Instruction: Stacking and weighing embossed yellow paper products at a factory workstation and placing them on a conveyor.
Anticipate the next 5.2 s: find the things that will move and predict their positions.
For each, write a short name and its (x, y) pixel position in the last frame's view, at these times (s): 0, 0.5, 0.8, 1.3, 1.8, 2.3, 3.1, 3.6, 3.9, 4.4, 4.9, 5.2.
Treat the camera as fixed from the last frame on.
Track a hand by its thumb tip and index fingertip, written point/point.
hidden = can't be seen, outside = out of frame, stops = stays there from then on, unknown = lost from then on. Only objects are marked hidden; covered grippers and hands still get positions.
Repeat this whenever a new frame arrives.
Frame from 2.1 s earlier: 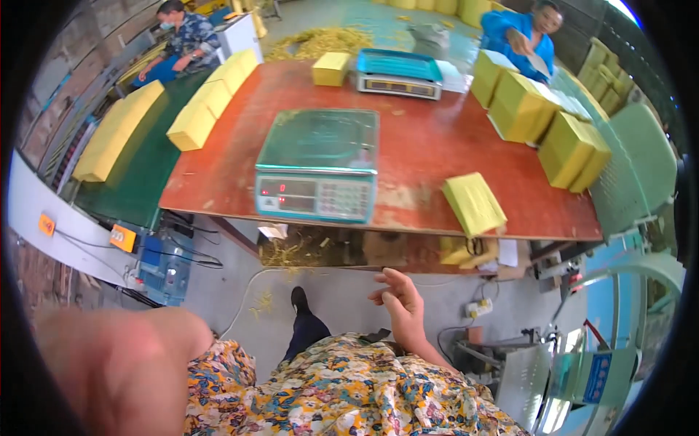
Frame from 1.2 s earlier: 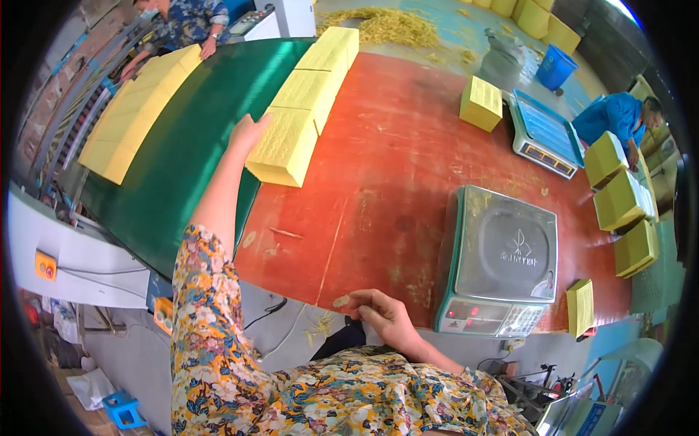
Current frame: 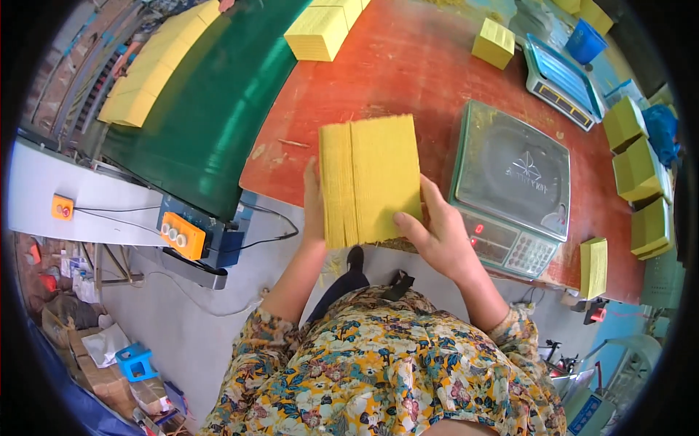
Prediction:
thick yellow paper stack: (371, 181) (372, 182) (388, 143) (388, 159) (497, 144) (540, 143) (542, 151) stops
thick yellow paper stack: (317, 34) (317, 34) (317, 34) (317, 34) (317, 34) (317, 34) (324, 31) (355, 64) (383, 166) (380, 192) (360, 211) (357, 211)
left hand: (339, 175)/(351, 165) (331, 166)/(344, 169) (354, 169)/(354, 140) (369, 197)/(361, 161) (445, 120)/(470, 129) (498, 138)/(505, 153) (301, 33)/(295, 35) (346, 59)/(355, 56) (383, 165)/(411, 154) (333, 200)/(320, 175) (331, 218)/(342, 207) (337, 237)/(341, 219)
right hand: (401, 217)/(410, 183) (407, 185)/(408, 175) (397, 188)/(427, 146) (384, 198)/(415, 166) (526, 203)/(543, 171) (559, 173)/(566, 149) (399, 119)/(400, 90) (378, 149)/(390, 125) (397, 162)/(412, 134) (391, 201)/(414, 172) (374, 221)/(400, 192) (369, 224)/(395, 193)

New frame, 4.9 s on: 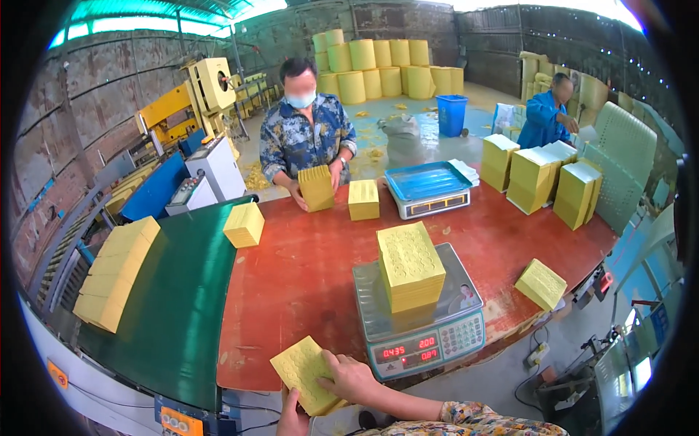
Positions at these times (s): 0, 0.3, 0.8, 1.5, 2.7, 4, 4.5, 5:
thick yellow paper stack: (309, 376) (307, 377) (301, 380) (400, 220) (402, 233) (410, 233) stops
left hand: (292, 388)/(299, 379) (302, 400)/(300, 387) (290, 401)/(292, 389) (363, 212)/(375, 211) (367, 220)/(374, 223) unknown
right hand: (320, 379)/(328, 352) (317, 382)/(326, 354) (318, 381)/(326, 358) (436, 217)/(421, 223) (435, 234)/(426, 234) (395, 430)/(390, 423) outside (445, 405)/(444, 399)

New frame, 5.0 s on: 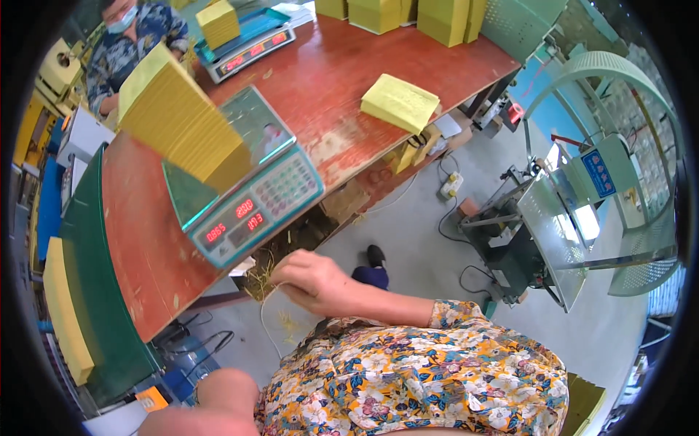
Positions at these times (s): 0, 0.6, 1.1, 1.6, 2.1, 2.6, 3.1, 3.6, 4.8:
thin embossed yellow paper stack: (400, 104) (400, 104) (382, 109) (392, 125) (368, 100) (371, 100) (373, 103) (372, 104) (382, 98)
right hand: (286, 287)/(278, 281) (420, 139)/(417, 131) (408, 120)/(413, 114) (415, 139)/(410, 146) (390, 115)/(400, 100) (377, 105)/(377, 99) (386, 112)/(387, 103) (387, 114)/(384, 105) (398, 108)/(390, 97)

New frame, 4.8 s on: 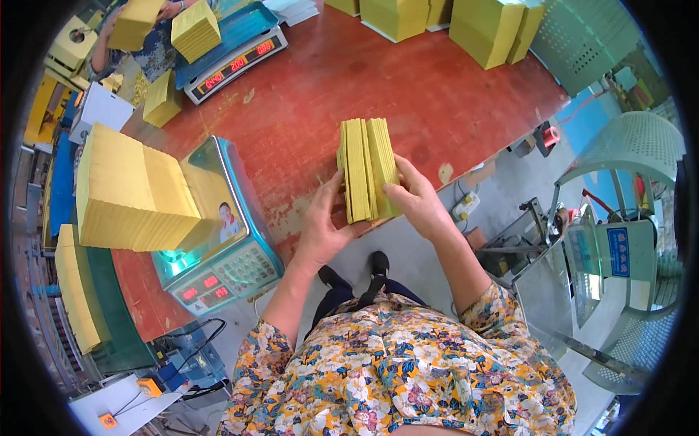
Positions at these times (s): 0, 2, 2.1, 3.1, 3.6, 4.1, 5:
thin embossed yellow paper stack: (367, 170) (352, 189) (351, 186) (360, 188) hidden hidden (318, 199)
small bundle of embossed yellow paper: hidden hidden hidden (404, 170) (272, 234) (208, 230) (79, 175)
left hand: (372, 224)/(345, 171) (325, 208)/(348, 186) (324, 206)/(347, 184) (332, 194)/(337, 182) (330, 200)/(302, 178) (312, 303)/(295, 255) (71, 178)/(82, 179)
right hand: (386, 186)/(384, 158) (379, 201)/(377, 148) (380, 199)/(378, 146) (423, 182)/(415, 147) (331, 242)/(316, 197) (262, 259)/(269, 196) (80, 159)/(95, 133)

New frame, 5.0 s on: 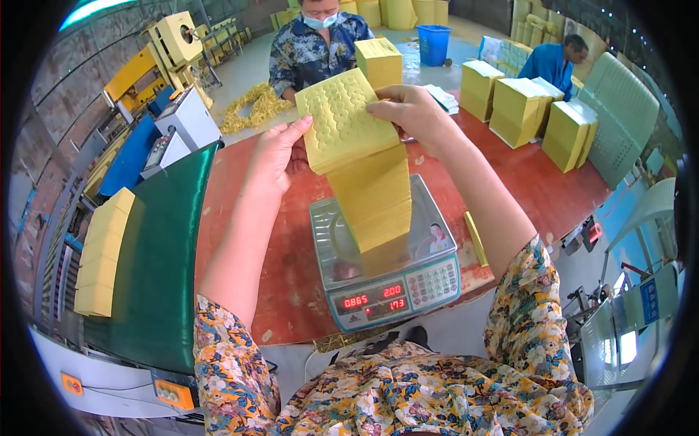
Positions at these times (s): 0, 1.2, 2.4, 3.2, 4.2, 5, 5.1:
small bundle of embossed yellow paper: (346, 120) (348, 131) (353, 132) stops
left hand: (307, 117)/(311, 129) (311, 128)/(304, 135) (288, 164)/(288, 148) (453, 403)/(454, 390) (470, 421)/(475, 408) (347, 164)/(344, 137) (351, 157)/(349, 130)
right hand: (370, 108)/(371, 104) (381, 117)/(385, 118) (443, 179)/(434, 164) (435, 432)/(441, 423) outside/(457, 431) (396, 341)/(400, 338) (395, 331)/(398, 330)

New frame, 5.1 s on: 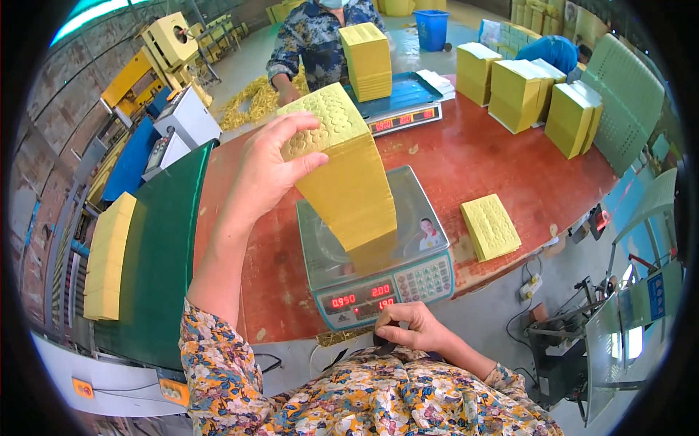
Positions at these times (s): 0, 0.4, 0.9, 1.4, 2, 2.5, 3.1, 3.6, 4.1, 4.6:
few embossed yellow sheets: hidden hidden (330, 109) (523, 244) (491, 224) (486, 221) hidden hidden hidden hidden
few embossed yellow sheets: hidden hidden hidden hidden hidden hidden hidden hidden (418, 194) (519, 213)
left hand: (320, 157)/(317, 129) (318, 148)/(317, 131) (304, 115)/(311, 107) (513, 285)/(517, 249) (485, 253)/(467, 229) (505, 261)/(488, 234) (324, 168)/(317, 145) (312, 158)/(311, 146) (430, 267)/(430, 252) (528, 381)/(516, 396)
right hand: (380, 334)/(384, 332) (387, 315)/(388, 315) (437, 242)/(423, 250) (535, 248)/(527, 235) (504, 224)/(496, 206) (516, 224)/(518, 202) (449, 284)/(439, 273) (435, 288)/(426, 281) (471, 218)/(444, 200) (534, 227)/(532, 203)

